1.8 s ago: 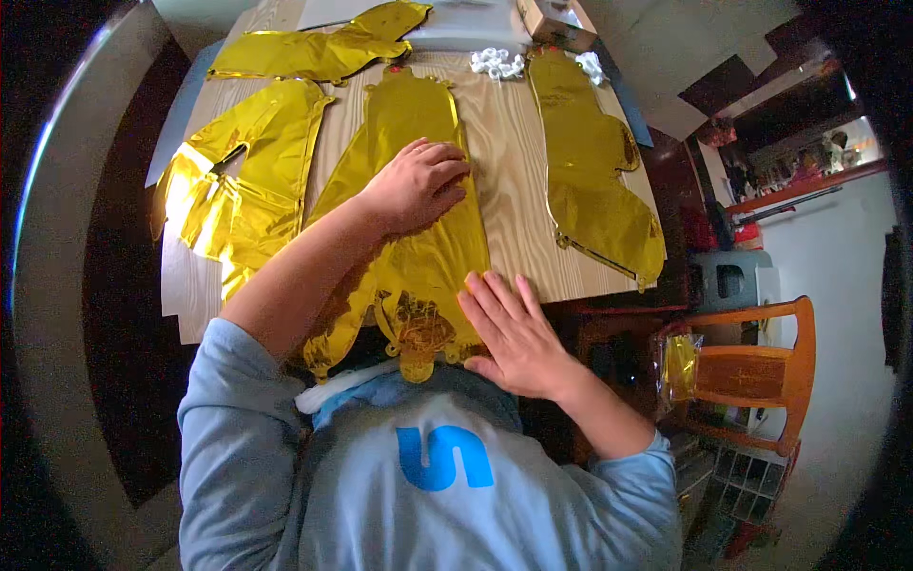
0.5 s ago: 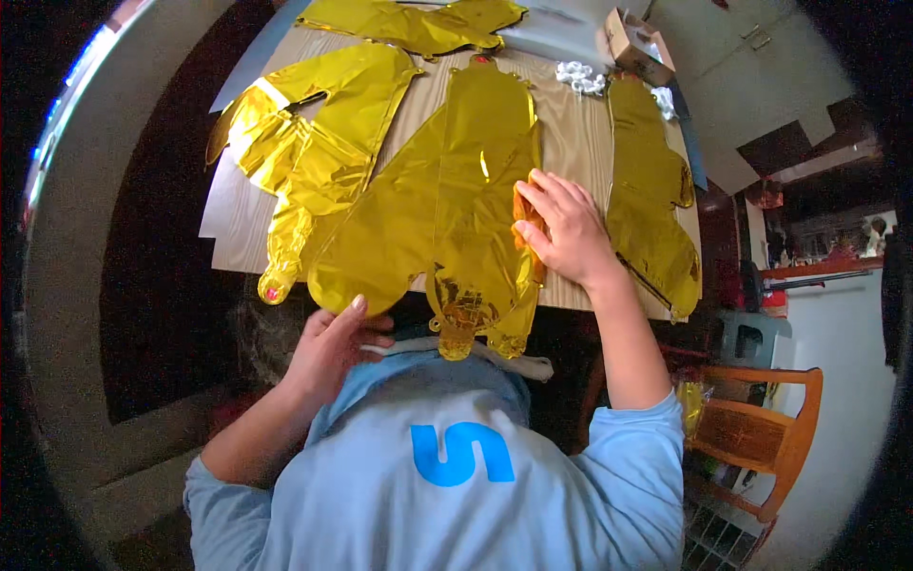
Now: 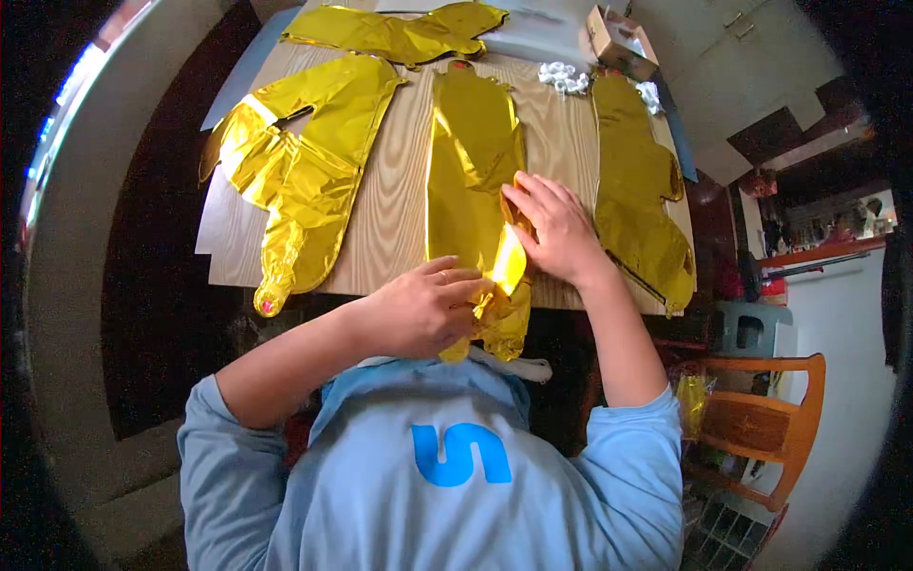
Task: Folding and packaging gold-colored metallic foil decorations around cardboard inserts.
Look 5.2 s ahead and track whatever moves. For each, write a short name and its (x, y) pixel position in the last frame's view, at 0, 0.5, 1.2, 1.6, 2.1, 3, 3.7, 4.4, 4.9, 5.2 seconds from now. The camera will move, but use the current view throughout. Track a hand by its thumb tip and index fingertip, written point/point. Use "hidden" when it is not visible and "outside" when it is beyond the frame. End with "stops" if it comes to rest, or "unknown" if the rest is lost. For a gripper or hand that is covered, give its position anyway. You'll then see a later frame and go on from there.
gold foil letter balloon bundle: (475, 200) (478, 208) (478, 205) (476, 201) (476, 196) (473, 206) (477, 199) (476, 190) (475, 177) (480, 180)
left hand: (467, 335)/(474, 315) (437, 233)/(454, 202) (429, 186)/(436, 159) (430, 168)/(430, 140) (430, 155)/(433, 123) (443, 225)/(439, 164) (444, 217)/(440, 157) (454, 166)/(435, 111) (467, 216)/(445, 154) (470, 216)/(470, 162)
right hand: (516, 226)/(510, 186) (514, 227)/(512, 187) (432, 296)/(428, 269) (437, 282)/(434, 256) (438, 264)/(434, 225) (500, 238)/(495, 199) (424, 298)/(424, 278) (456, 242)/(459, 202) (484, 233)/(491, 191) (516, 108)/(517, 97)

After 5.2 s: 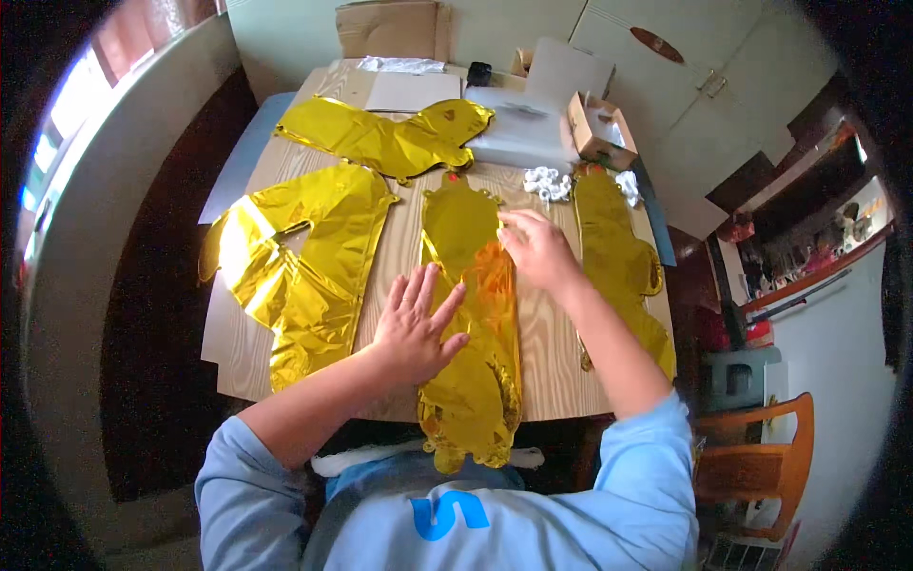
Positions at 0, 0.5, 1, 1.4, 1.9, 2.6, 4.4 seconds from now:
gold foil letter balloon bundle: (471, 303) (461, 295) (460, 282) (462, 282) (460, 282) (460, 281) (469, 372)
printed FALL cardboard insert: (414, 93) (414, 93) (414, 93) (423, 89) (419, 90) (419, 89) (465, 325)
left hand: (462, 337)/(460, 285) (376, 148)/(377, 134) (397, 127)/(392, 105) (398, 115)/(384, 112) (398, 109)/(365, 102) (380, 117)/(381, 115) (449, 422)/(449, 379)
right hand: (503, 231)/(504, 216) (476, 256)/(478, 237) (474, 269)/(475, 249) (476, 268)/(477, 244) (474, 267)/(475, 246) (474, 268)/(474, 244) (503, 338)/(504, 329)

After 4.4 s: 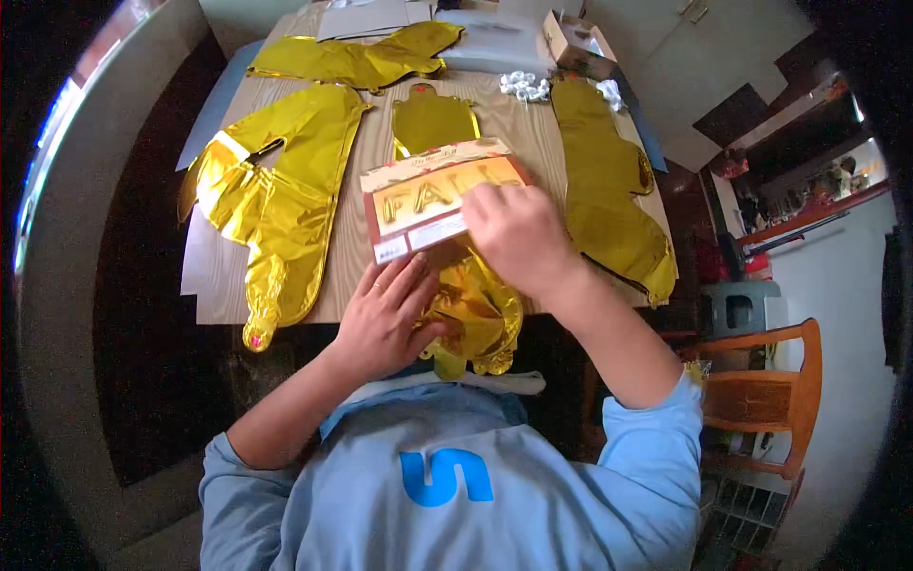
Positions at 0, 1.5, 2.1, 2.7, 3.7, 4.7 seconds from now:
gold foil letter balloon bundle: (454, 264) (457, 312) (463, 279) (484, 259) (475, 266) (469, 266)
printed FALL cardboard insert: (442, 200) (455, 244) (462, 243) (483, 264) (484, 288) (465, 274)
left hand: (436, 324)/(433, 273) (408, 309)/(413, 293) (423, 302)/(422, 291) (432, 318)/(425, 296) (434, 348)/(452, 321) (419, 348)/(434, 308)
right hand: (487, 220)/(487, 210) (499, 321)/(496, 300) (510, 304)/(517, 286) (501, 320)/(502, 306) (532, 324)/(541, 287) (499, 332)/(491, 322)

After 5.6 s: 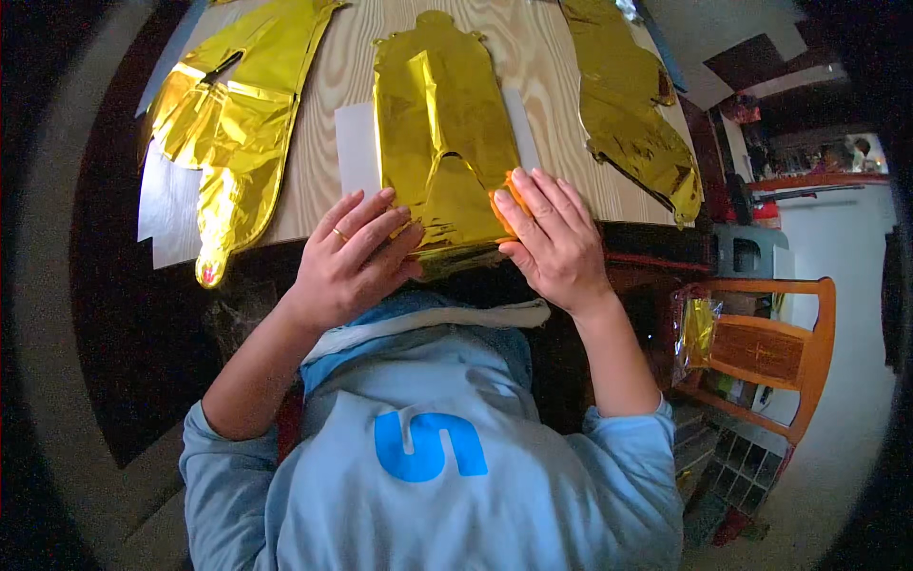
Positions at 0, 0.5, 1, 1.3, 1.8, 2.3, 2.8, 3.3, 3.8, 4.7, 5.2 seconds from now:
gold foil letter balloon bundle: (444, 150) (442, 137) (441, 133) (434, 138) outside (444, 91) (439, 76) (437, 95) (429, 75) (433, 79) (427, 114)
printed FALL cardboard insert: (441, 168) (439, 160) (438, 158) (434, 165) (436, 25) (438, 116) (436, 115) (430, 116) (430, 116) (528, 37) (593, 128)
left hand: (406, 266)/(417, 232) (400, 249)/(409, 217) (390, 236)/(404, 211) (381, 245)/(395, 224) (337, 106)/(356, 83) (378, 199)/(395, 170) (421, 182)/(447, 137) (422, 77)/(440, 29) (457, 160)/(436, 90) (468, 210)/(452, 109) (409, 222)/(425, 172)
right hand: (500, 245)/(500, 193) (495, 236)/(493, 180) (501, 226)/(493, 177) (511, 221)/(499, 187) (562, 101)/(555, 65) (492, 207)/(502, 144) (403, 249)/(395, 173) (412, 244)/(382, 178) (523, 157)/(522, 131) (563, 58)/(564, 66) (659, 161)/(660, 172)

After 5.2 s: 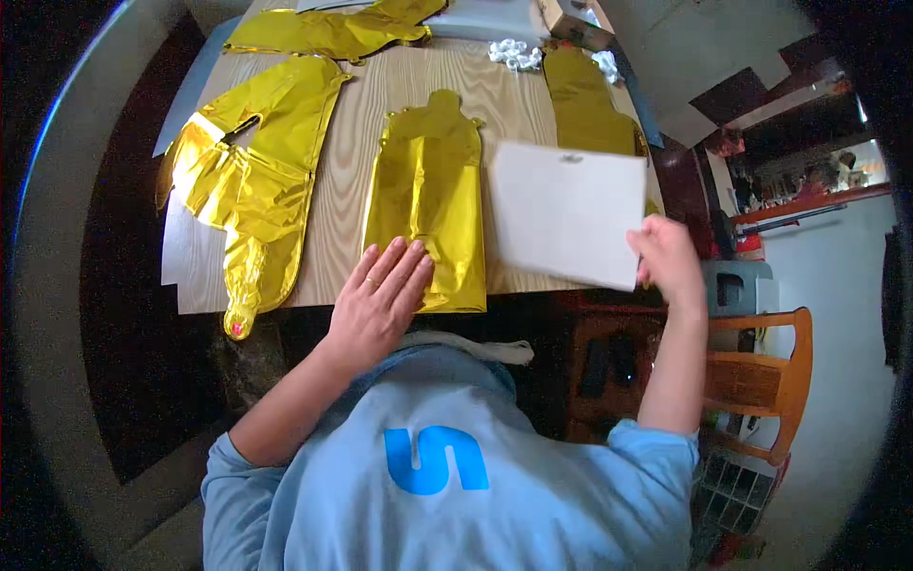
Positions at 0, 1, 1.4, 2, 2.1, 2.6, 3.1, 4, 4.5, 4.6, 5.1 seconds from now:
gold foil letter balloon bundle: (427, 203) (429, 194) (427, 187) (427, 176) (426, 174) (423, 186) (426, 189) (440, 212) (441, 257) stops
printed FALL cardboard insert: (566, 214) (432, 280) (427, 281) (427, 277) (426, 275) (430, 272) (429, 274) (434, 294) (437, 326) (435, 323) (439, 315)
left hand: (412, 296)/(425, 256) (442, 301)/(429, 226) (416, 286)/(399, 217) (432, 267)/(407, 194) (444, 263)/(417, 188) (433, 261)/(400, 188) (430, 252)/(401, 185) (426, 267)/(407, 203) (357, 253)/(336, 195) (369, 263)/(350, 202) (384, 260)/(365, 201)
right hand: (626, 234)/(628, 242) (447, 265)/(464, 208) (413, 255)/(435, 189) (412, 261)/(419, 200) (412, 259)/(417, 199) (429, 225)/(444, 169) (441, 204)/(467, 155) (514, 313)/(518, 317) (494, 317)/(478, 294) (487, 320)/(475, 299) (498, 299)/(487, 276)

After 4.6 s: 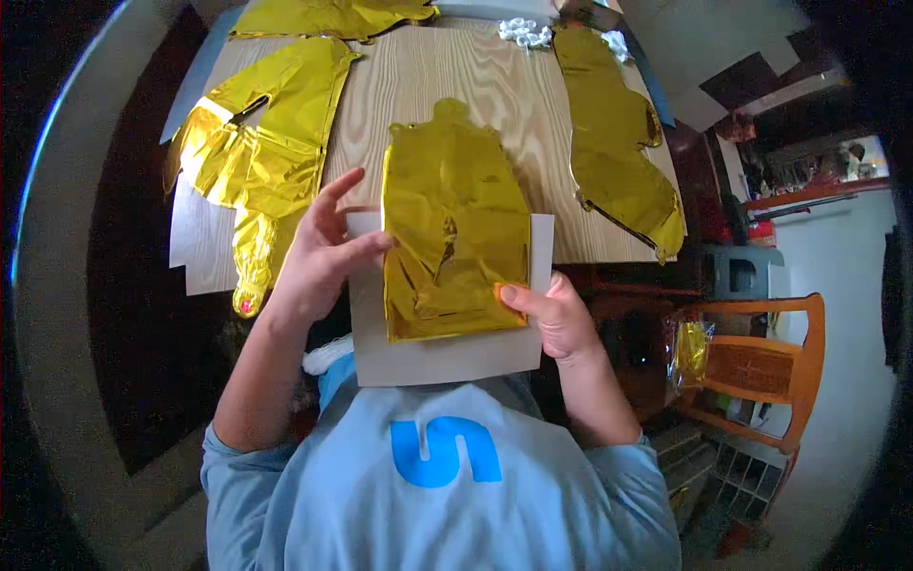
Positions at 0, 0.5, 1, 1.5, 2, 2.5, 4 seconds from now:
gold foil letter balloon bundle: (454, 228) (454, 227) (458, 173) (452, 154) (448, 153) (445, 142) (437, 239)
printed FALL cardboard insert: (451, 297) (455, 289) (460, 229) (456, 229) (461, 230) (459, 226) (448, 309)
left hand: (383, 235)/(362, 176) (398, 233)/(378, 175) (403, 173)/(386, 122) (417, 272)/(428, 202) (417, 313)/(424, 235) (470, 226)/(496, 179) (392, 264)/(352, 191)
right hand: (505, 295)/(492, 274) (515, 273)/(504, 250) (518, 211)/(535, 175) (476, 263)/(485, 205) (443, 309)/(432, 244) (445, 311)/(426, 253) (545, 309)/(565, 236)

